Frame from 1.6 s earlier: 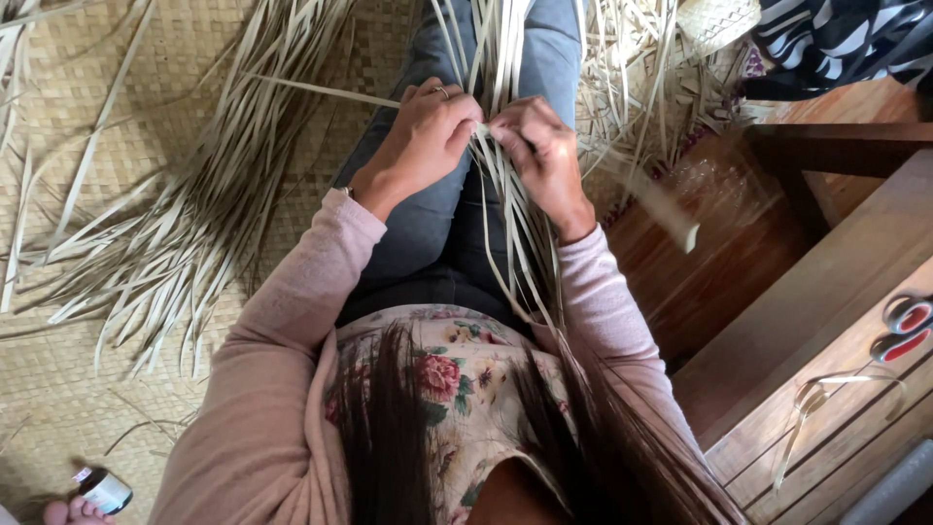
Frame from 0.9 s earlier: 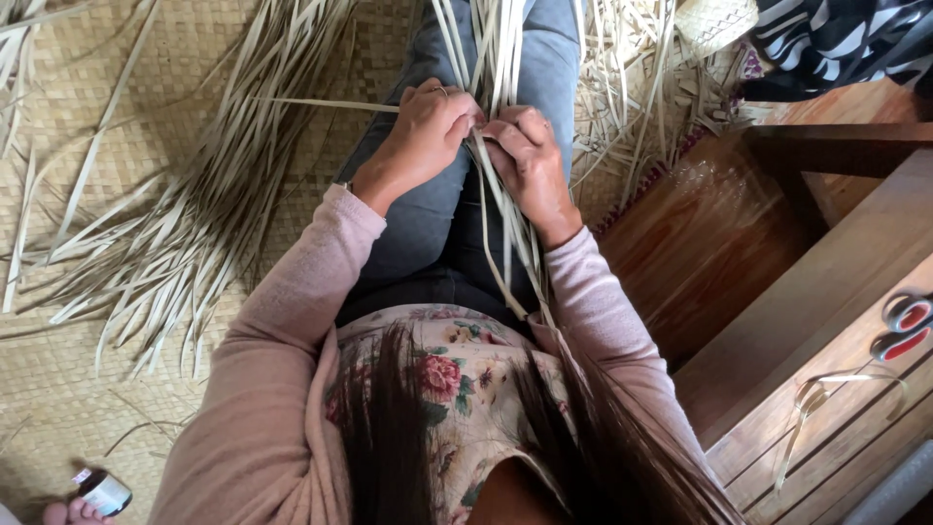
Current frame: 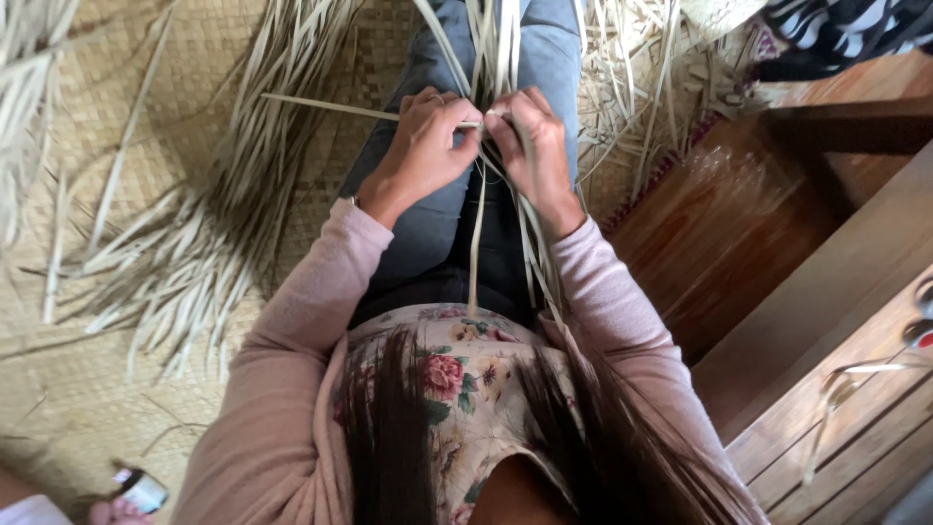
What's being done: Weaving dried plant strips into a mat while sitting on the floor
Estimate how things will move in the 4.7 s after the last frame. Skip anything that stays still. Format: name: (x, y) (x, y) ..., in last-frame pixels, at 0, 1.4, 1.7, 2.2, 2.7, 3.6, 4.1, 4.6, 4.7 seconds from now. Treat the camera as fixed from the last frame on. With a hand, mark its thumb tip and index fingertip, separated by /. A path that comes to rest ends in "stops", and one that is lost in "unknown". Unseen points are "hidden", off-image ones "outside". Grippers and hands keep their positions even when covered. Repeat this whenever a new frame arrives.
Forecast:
partly woven bundle of dried plant strips: (488, 125) (499, 127) (505, 129) (522, 131) (526, 138) (517, 132) (508, 128) (523, 140) (512, 139)
left hand: (475, 132)/(474, 127) (469, 129)/(467, 133) (478, 128)/(475, 135) (491, 130)/(487, 135) (499, 136)/(494, 145) (495, 129)/(486, 131) (487, 126)/(469, 136) (482, 134)/(466, 136) (479, 134)/(466, 131)
right hand: (489, 123)/(489, 120) (490, 169)/(478, 160) (497, 150)/(480, 164) (561, 204)/(555, 218) (746, 196)/(745, 190) (494, 165)/(511, 175) (616, 312)/(553, 313) (468, 271)/(450, 221) (441, 254)/(430, 205)

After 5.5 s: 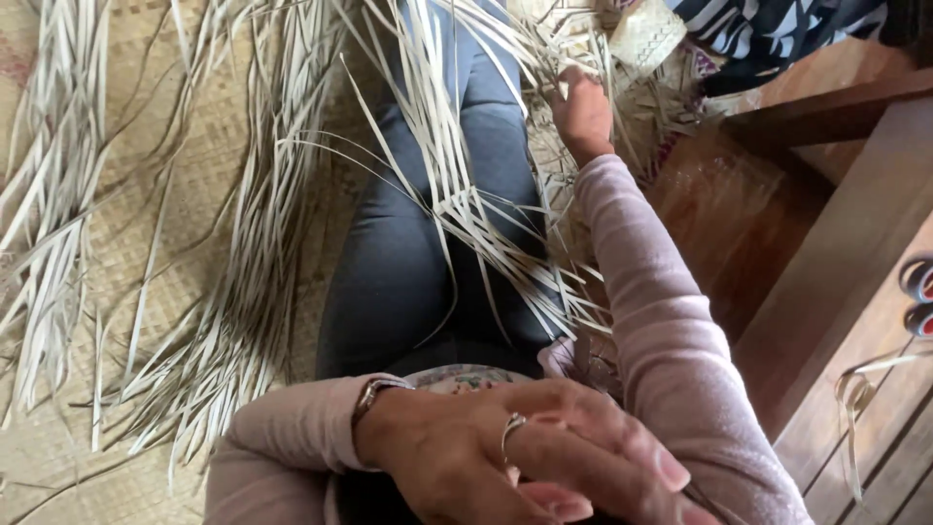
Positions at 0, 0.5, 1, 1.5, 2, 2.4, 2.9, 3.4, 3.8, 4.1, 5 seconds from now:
single long dried plant strip: hidden (607, 126) (665, 146) (641, 181) (518, 74) (476, 107) (510, 181) (449, 201) (438, 220) (456, 226) (427, 114)
left hand: outside (588, 492)/outside (616, 170)/(631, 151) (594, 218)/(594, 217) (531, 99)/(537, 91) (484, 122)/(491, 115) (471, 203)/(473, 213) (423, 195)/(383, 138) (425, 242)/(433, 243) (395, 293)/(407, 293) (368, 189)/(386, 193)
right hand: (556, 92)/(563, 80) (609, 98)/(598, 89) (639, 162)/(628, 140) (681, 124)/(696, 149) (545, 133)/(537, 89) (515, 132)/(508, 120) (539, 140)/(527, 144) (455, 203)/(455, 202) (455, 217)/(443, 215) (511, 183)/(493, 180) (571, 154)/(573, 120)

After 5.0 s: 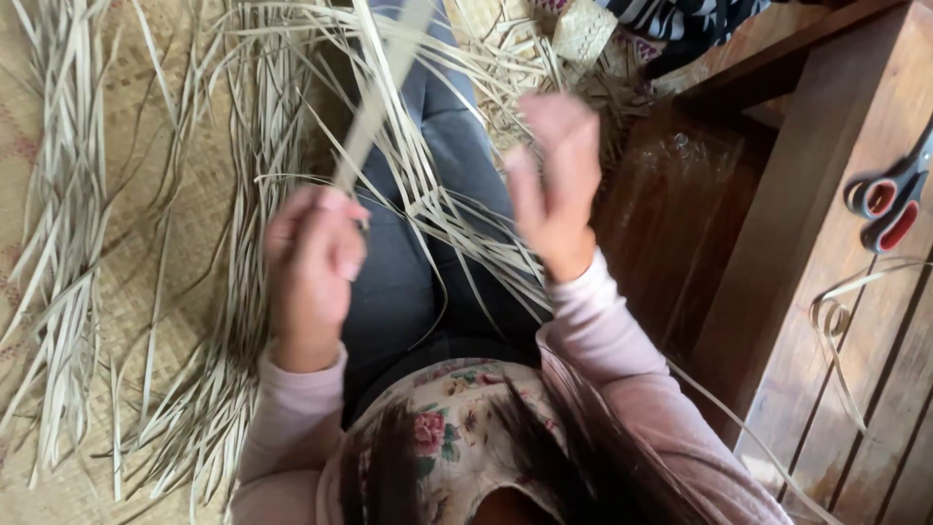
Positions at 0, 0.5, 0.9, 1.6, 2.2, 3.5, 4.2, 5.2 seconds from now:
single long dried plant strip: (367, 124) (260, 195) (403, 220) (461, 217) (179, 207) (424, 198) (421, 208) (353, 254)
left hand: (324, 203)/(340, 205) (179, 203)/(176, 195) (409, 240)/(415, 245) (365, 307)/(376, 315) (322, 193)/(318, 207) (413, 210)/(410, 214) (417, 208)/(415, 208) (435, 210)/(428, 209)
right hand: (514, 140)/(510, 107) (551, 127)/(546, 94) (436, 219)/(377, 162) (584, 80)/(544, 64) (558, 78)/(629, 36) (445, 192)/(434, 190) (428, 232)/(418, 219) (445, 202)/(437, 206)

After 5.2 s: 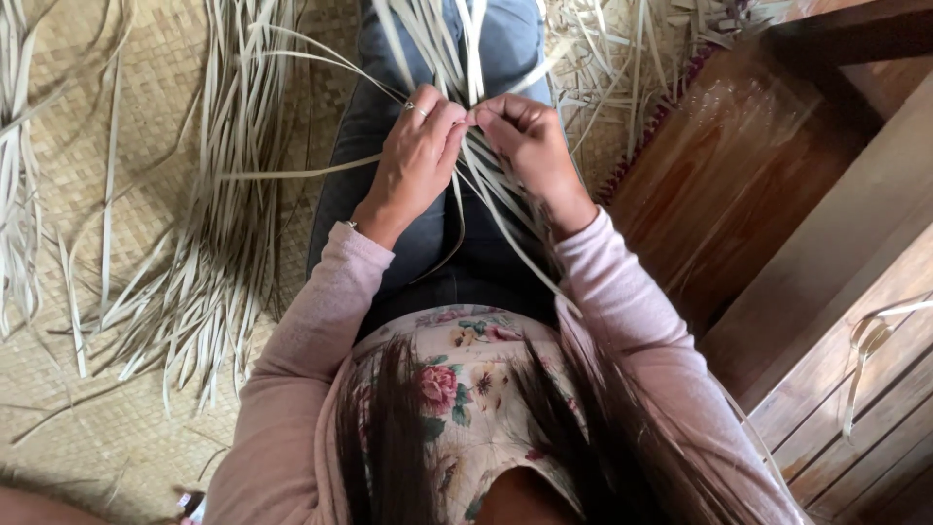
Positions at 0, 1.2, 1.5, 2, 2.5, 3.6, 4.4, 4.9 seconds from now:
single long dried plant strip: (357, 163) (354, 154) (352, 155) (342, 155) (346, 155) (353, 155) (362, 142) (350, 137)
left hand: (465, 126)/(458, 124) (465, 117)/(455, 123) (462, 115)/(451, 120) (463, 122)/(457, 110) (469, 117)/(462, 117) (478, 125)/(471, 117) (478, 115)/(477, 120) (470, 110)/(459, 116)
right hand: (481, 118)/(470, 122) (495, 145)/(483, 128) (490, 145)/(482, 128) (487, 109)/(473, 91) (473, 130)/(493, 139) (480, 135)/(479, 131) (498, 122)/(489, 112) (517, 130)/(520, 113)

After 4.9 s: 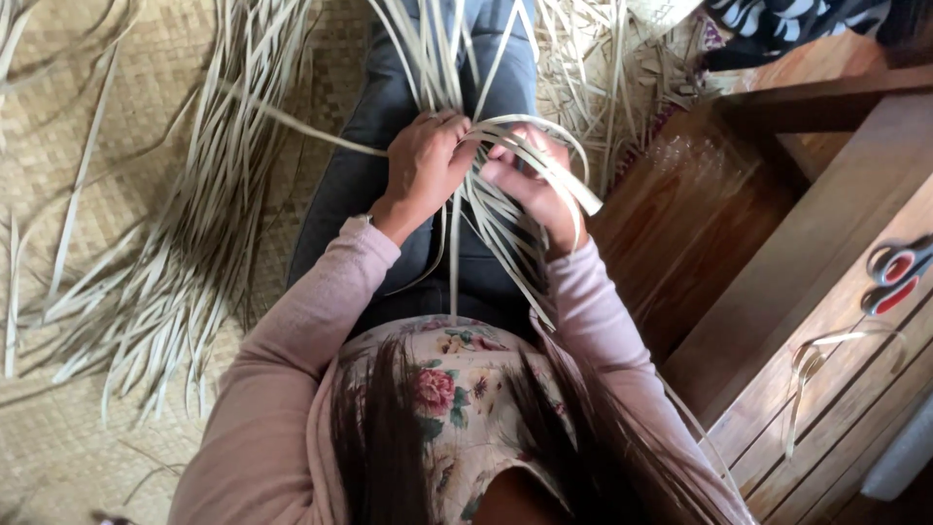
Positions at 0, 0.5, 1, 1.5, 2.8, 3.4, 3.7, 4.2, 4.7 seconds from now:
partly woven bundle of dried plant strips: (468, 149) (444, 149) (440, 147) (437, 149) (439, 151) (431, 134) (446, 145) (444, 148) (456, 146)
single long dried plant strip: (357, 147) (391, 152) (311, 154) (313, 152) (313, 145) (323, 144) (328, 144) (318, 121) hidden
left hand: (473, 138)/(462, 142) (418, 19)/outside (432, 147)/(423, 142) (435, 148)/(427, 146) (423, 144)/(424, 143) (426, 121)/(420, 120) (440, 148)/(433, 148) (439, 141)/(428, 144) (446, 147)/(447, 138)
right hand: (515, 161)/(519, 147) (440, 185)/(438, 148) (441, 166)/(442, 144) (437, 152)/(435, 140) (430, 164)/(435, 136) (447, 132)/(446, 144) (445, 135)/(445, 128) (445, 183)/(449, 155) (449, 183)/(459, 162)

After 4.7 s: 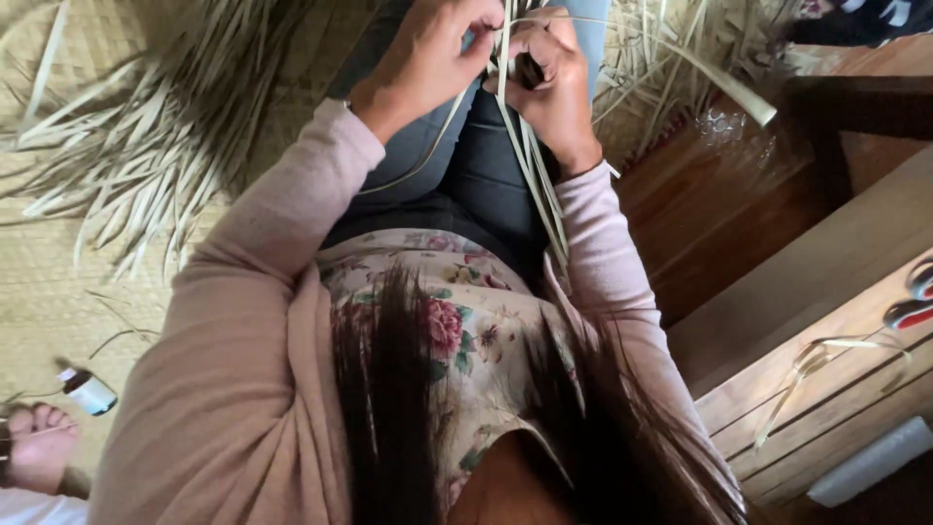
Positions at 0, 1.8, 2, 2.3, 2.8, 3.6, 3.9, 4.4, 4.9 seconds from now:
partly woven bundle of dried plant strips: (506, 36) hidden (581, 95) (593, 78) (591, 105) (547, 98) (548, 63) (554, 62) (559, 63)
right hand: (485, 88)/(505, 60) (734, 139)/(736, 121) (599, 113)/(620, 99) (597, 115)/(599, 118) (565, 158)/(632, 87) (562, 150)/(590, 107) (578, 175)/(597, 107) (730, 49)/(738, 20) outside

